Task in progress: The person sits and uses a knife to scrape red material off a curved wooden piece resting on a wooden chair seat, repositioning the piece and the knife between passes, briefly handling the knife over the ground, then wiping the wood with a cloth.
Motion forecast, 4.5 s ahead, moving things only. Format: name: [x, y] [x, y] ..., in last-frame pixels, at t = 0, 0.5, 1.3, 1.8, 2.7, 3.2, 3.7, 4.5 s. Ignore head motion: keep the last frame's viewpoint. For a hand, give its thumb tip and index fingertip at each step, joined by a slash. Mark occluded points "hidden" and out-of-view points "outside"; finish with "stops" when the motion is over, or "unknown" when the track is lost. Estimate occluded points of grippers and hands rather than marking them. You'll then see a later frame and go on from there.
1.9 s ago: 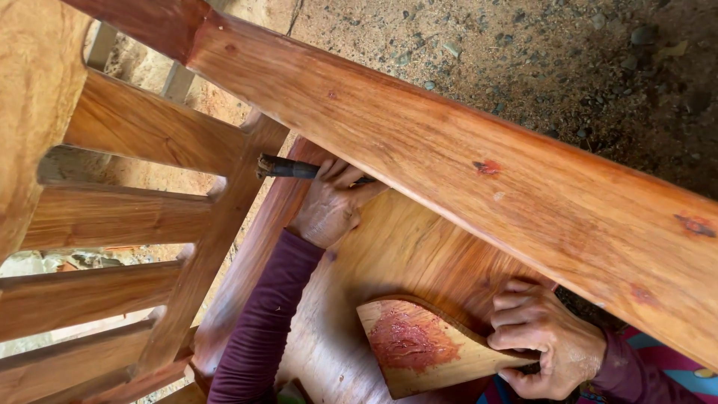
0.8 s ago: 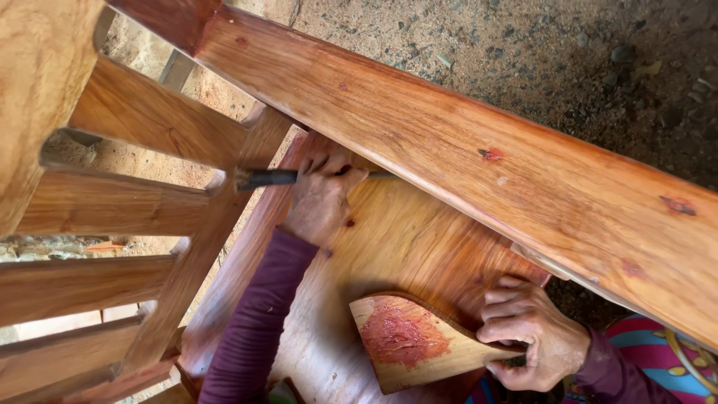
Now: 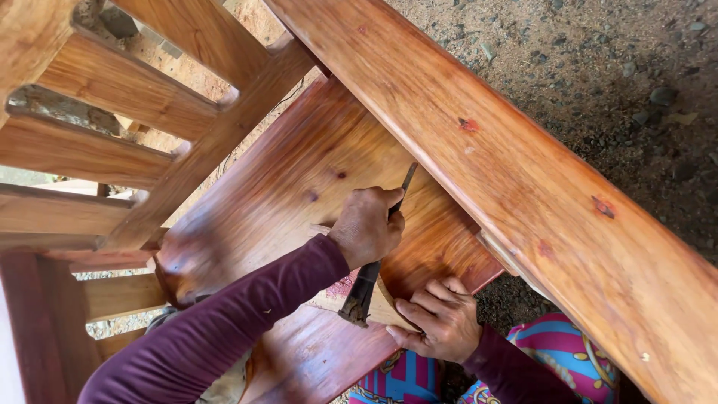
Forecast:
chisel-like knife with dark handle: [381, 241] [374, 229] [381, 234] [360, 223] [345, 116] [332, 114] [360, 166] [401, 186]
curved wooden piece with red paste: [359, 295] [364, 293] [363, 294] [353, 291] [346, 279] [343, 280] [358, 294] [367, 300]
left hand: [398, 216]/[398, 199] [393, 209]/[401, 184] [392, 218]/[402, 197] [378, 216]/[399, 198] [372, 151]/[387, 148] [363, 147]/[365, 145] [393, 192]/[378, 184] [421, 211]/[416, 195]
right hand: [391, 326]/[401, 303] [398, 335]/[408, 307] [392, 329]/[401, 307] [392, 329]/[402, 308] [391, 325]/[401, 302] [390, 327]/[398, 304] [397, 335]/[405, 311] [403, 339]/[413, 316]

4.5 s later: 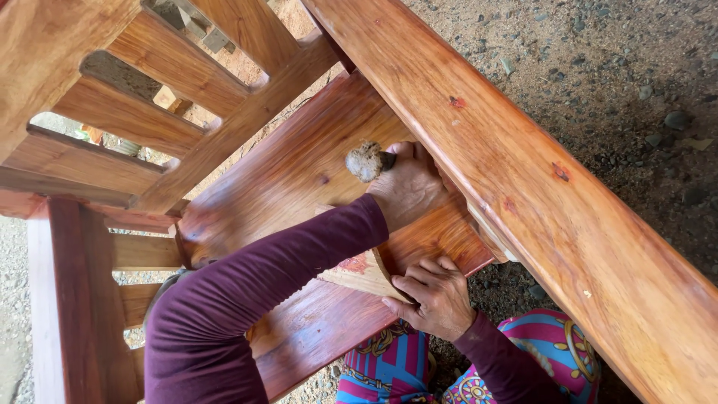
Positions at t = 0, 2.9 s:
chisel-like knife with dark handle: [398, 166] [366, 120]
curved wooden piece with red paste: [359, 269] [343, 250]
left hand: [415, 190]/[411, 176] [382, 154]/[391, 147]
right hand: [385, 302]/[396, 282] [550, 312]/[602, 261]

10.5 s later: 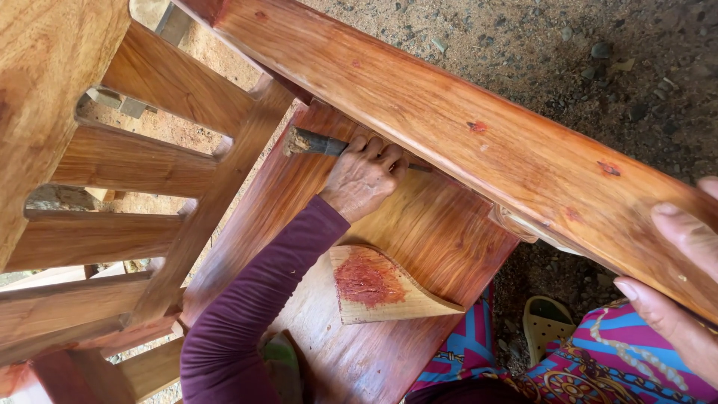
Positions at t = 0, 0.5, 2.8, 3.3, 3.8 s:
chisel-like knife with dark handle: [357, 151] [338, 136] hidden [349, 192] [377, 170]
left hand: [385, 176]/[393, 162] [366, 154]/[377, 142] unknown

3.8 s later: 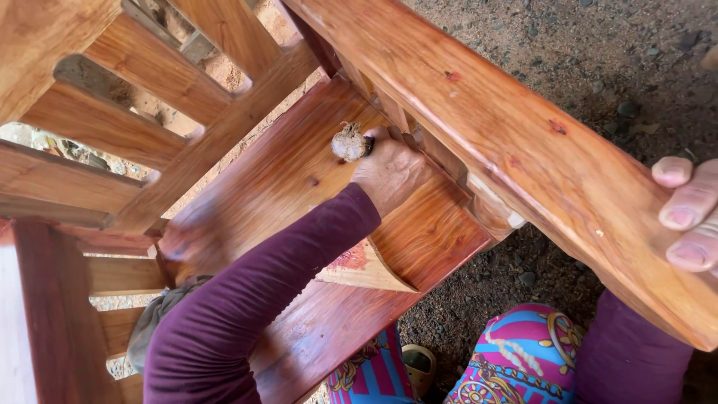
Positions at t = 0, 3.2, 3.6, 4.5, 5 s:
chisel-like knife with dark handle: [379, 149] [246, 257] [261, 268] [244, 193] [319, 160]
curved wooden piece with red paste: [359, 265] [359, 265] [341, 258] [331, 254] [342, 256]
left hand: [407, 170]/[393, 170] [283, 253]/[280, 265] [291, 273]/[288, 278] [264, 196]/[292, 171] [321, 169]/[346, 153]

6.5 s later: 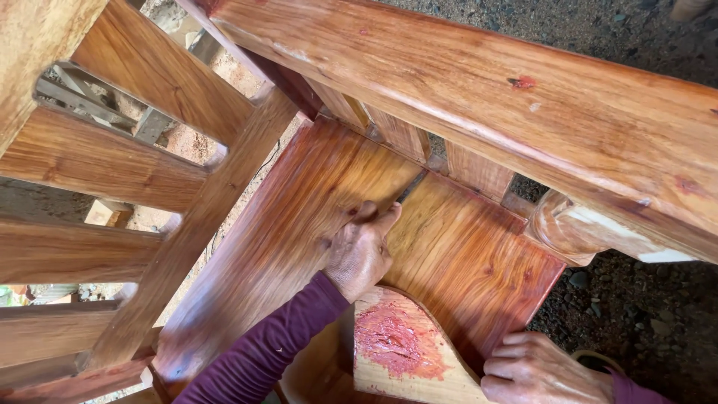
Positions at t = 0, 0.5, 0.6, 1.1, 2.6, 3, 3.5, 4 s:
chisel-like knife with dark handle: [376, 224] [363, 220] [361, 221] [358, 214] [260, 278] [293, 267] [312, 267] [216, 214]
curved wooden piece with red paste: [407, 350] [404, 348] [404, 347] [408, 348] [378, 273] [382, 273] [387, 272] [366, 273]
left hand: [379, 243]/[395, 205] [372, 234]/[390, 200] [371, 233]/[389, 200] [367, 232]/[385, 196] [310, 273]/[304, 276] [334, 278]/[322, 291] [357, 284]/[342, 294] [276, 202]/[276, 189]
right hand: outside/[510, 389] outside/[507, 387] outside/[506, 388] outside/[510, 389] [421, 336]/[447, 334] [420, 338]/[442, 334] [420, 337]/[436, 328] [442, 365]/[434, 322]

